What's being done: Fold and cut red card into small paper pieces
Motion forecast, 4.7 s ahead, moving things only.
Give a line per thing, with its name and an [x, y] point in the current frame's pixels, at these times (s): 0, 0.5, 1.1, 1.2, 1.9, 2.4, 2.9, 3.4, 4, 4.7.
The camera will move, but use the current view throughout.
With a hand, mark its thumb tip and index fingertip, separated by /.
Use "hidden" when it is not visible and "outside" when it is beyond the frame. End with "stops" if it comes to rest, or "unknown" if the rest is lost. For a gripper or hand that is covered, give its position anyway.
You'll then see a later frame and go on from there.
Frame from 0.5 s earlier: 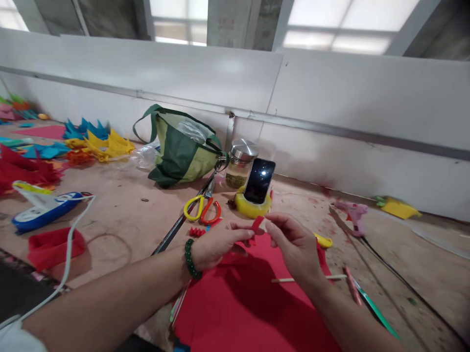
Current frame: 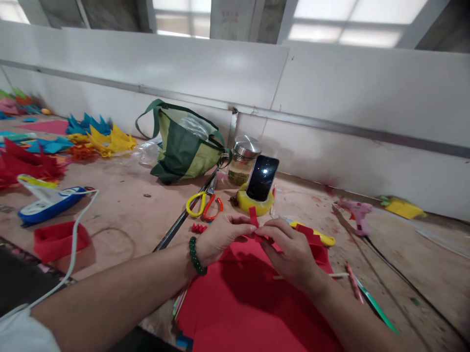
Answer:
left hand: [262, 229]/[259, 226] [259, 227]/[257, 225] [260, 228]/[258, 225] [260, 229]/[258, 225] [262, 227]/[260, 231] [256, 220]/[255, 225] [258, 225]/[256, 230] [258, 225]/[256, 232] [258, 226]/[253, 233] [257, 226]/[251, 234]
right hand: [260, 237]/[253, 234] [258, 229]/[255, 231] [255, 230]/[258, 235] [255, 229]/[258, 235] [254, 230]/[258, 239] [253, 227]/[257, 236] [252, 230]/[253, 238] [252, 232]/[253, 238] [251, 232]/[252, 242] [250, 234]/[253, 244]

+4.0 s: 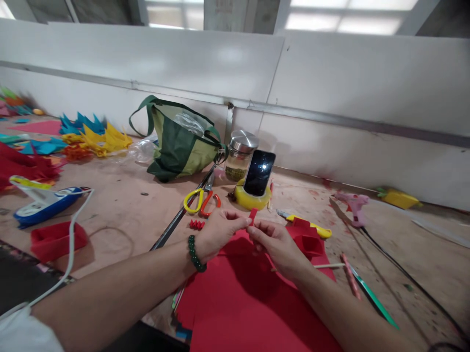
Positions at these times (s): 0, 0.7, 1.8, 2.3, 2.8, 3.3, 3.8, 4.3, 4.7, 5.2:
left hand: [254, 220]/[249, 227] [254, 220]/[248, 228] [258, 225]/[261, 223] [258, 222]/[259, 218] [256, 219]/[261, 223] [254, 220]/[250, 230] [251, 225]/[236, 232] [251, 216]/[246, 226] [254, 218]/[254, 224] [256, 221]/[258, 221]
right hand: [247, 226]/[249, 236] [247, 228]/[250, 238] [257, 218]/[263, 208] [253, 225]/[252, 218] [256, 231]/[253, 231] [255, 237]/[251, 235] [254, 235]/[250, 235] [255, 235]/[249, 232] [255, 228]/[249, 229] [252, 225]/[253, 228]

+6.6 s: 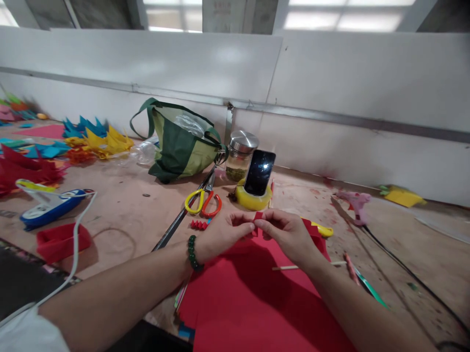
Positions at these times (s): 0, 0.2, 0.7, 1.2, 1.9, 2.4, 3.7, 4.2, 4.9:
left hand: [259, 227]/[261, 232] [262, 227]/[263, 233] [259, 230]/[258, 236] [256, 225]/[257, 236] [253, 221]/[265, 218] [256, 222]/[267, 217] [260, 225]/[266, 219] [259, 226]/[267, 227] [256, 227]/[264, 225]
right hand: [256, 220]/[258, 226] [258, 217]/[260, 225] [253, 223]/[257, 231] [262, 231]/[252, 225] [264, 231]/[260, 226] [268, 222]/[261, 218] [267, 224]/[265, 223] [262, 228]/[263, 228] [260, 230]/[260, 223]

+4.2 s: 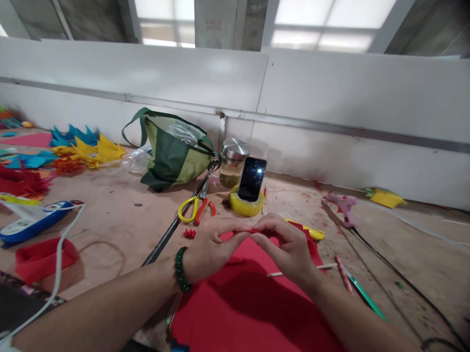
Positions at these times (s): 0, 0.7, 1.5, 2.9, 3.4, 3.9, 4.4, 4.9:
right hand: [254, 235]/[255, 234] [253, 237]/[252, 230] [255, 231]/[254, 235] [250, 231]/[242, 227] [252, 230]/[245, 224] [256, 236]/[245, 227] [254, 230]/[251, 232] [256, 240]/[248, 234]

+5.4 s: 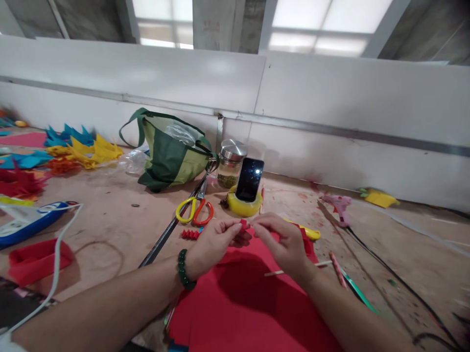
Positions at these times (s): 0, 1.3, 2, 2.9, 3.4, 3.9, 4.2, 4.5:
left hand: [250, 225]/[253, 231] [254, 240]/[252, 219] [251, 225]/[252, 238] [250, 231]/[255, 240] [251, 233]/[251, 248] [250, 225]/[255, 238] [251, 224]/[252, 242] [252, 226]/[254, 247]
right hand: [255, 228]/[249, 227] [253, 218]/[254, 227] [248, 227]/[249, 225] [251, 229]/[247, 230] [252, 241]/[244, 237] [252, 244]/[238, 236] [250, 230]/[249, 228] [246, 233]/[245, 236]

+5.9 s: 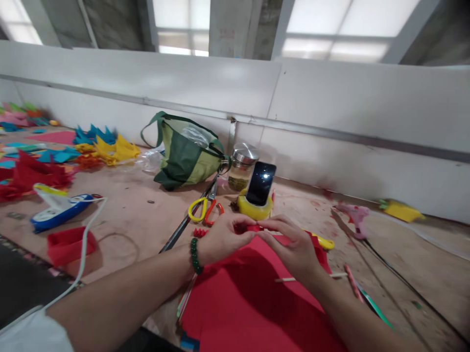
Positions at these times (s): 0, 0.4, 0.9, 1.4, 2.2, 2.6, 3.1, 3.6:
narrow red paper strip: [256, 228] [254, 223] [257, 226] [254, 227] [250, 226] [240, 217] [243, 225] [247, 225]
left hand: [258, 234]/[262, 230] [253, 224]/[256, 229] [253, 218]/[254, 224] [249, 212]/[250, 222] [250, 235]/[257, 219] [232, 209]/[239, 201] [242, 222]/[246, 218] [246, 222]/[247, 223]

